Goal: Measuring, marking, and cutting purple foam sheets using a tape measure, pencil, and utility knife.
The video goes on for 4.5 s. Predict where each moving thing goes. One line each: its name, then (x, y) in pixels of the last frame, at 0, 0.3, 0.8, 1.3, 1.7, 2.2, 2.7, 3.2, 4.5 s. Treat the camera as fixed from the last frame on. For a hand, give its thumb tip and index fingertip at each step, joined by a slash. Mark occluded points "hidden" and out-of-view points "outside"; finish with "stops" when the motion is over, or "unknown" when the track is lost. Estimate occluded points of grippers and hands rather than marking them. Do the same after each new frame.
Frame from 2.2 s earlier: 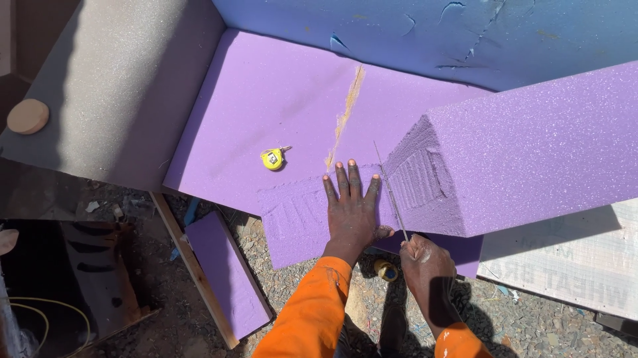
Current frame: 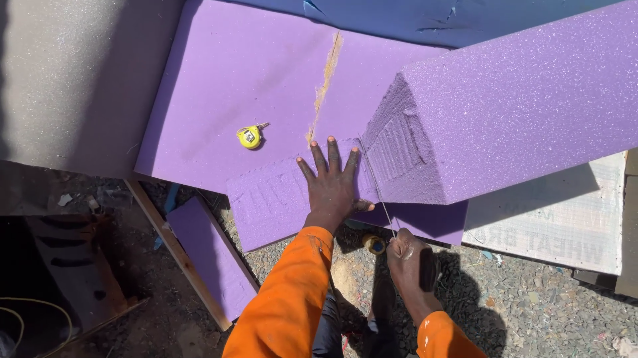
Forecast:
long thin metal cutting blade: (379, 191) (395, 226) (396, 239) (378, 193) (378, 188) (393, 230) (382, 219) (372, 191) (371, 200)
narrow ridged purple foam strip: (297, 197) (298, 197) (295, 198) (293, 197) (297, 198) (290, 194) (282, 198) (282, 200) (277, 211)
left hand: (372, 206)/(355, 148) (366, 209)/(349, 150) (357, 211)/(341, 154) (351, 211)/(335, 155) (343, 211)/(328, 161) (337, 203)/(340, 165) (350, 196)/(354, 170) (344, 200)/(354, 167) (347, 202)/(354, 170)
right hand: (398, 247)/(403, 251) (414, 288)/(420, 304) (411, 287)/(425, 302) (398, 248)/(402, 253) (397, 240)/(406, 254) (410, 283)/(416, 303) (401, 273)/(412, 289) (387, 236)/(390, 249) (386, 247)/(388, 253)

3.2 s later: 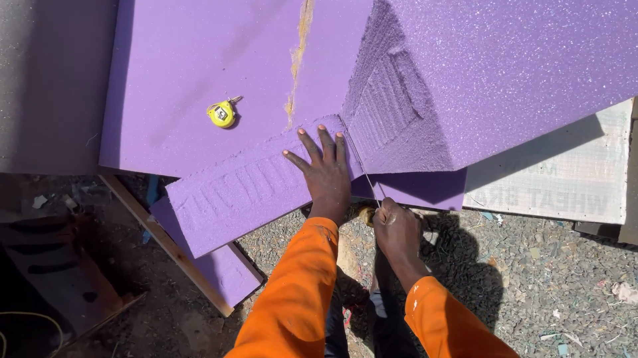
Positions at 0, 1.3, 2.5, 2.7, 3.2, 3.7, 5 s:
long thin metal cutting blade: (362, 165) (363, 175) (363, 179) (374, 204) (374, 203) (357, 168) (276, 189)
narrow ridged purple foam strip: (261, 185) (258, 197) (266, 192) (267, 189) (256, 194) (252, 188) (162, 228)
left hand: (331, 178)/(339, 139) (336, 179)/(340, 143) (317, 193)/(326, 151) (313, 196)/(320, 153) (304, 195)/(311, 154) (300, 197)/(304, 153) (179, 255)/(144, 235)
right hand: (382, 213)/(386, 226) (382, 224)/(384, 229) (376, 216)/(380, 225) (394, 253)/(397, 270) (389, 247)/(392, 254) (375, 215)/(375, 216) (365, 229)/(345, 225)

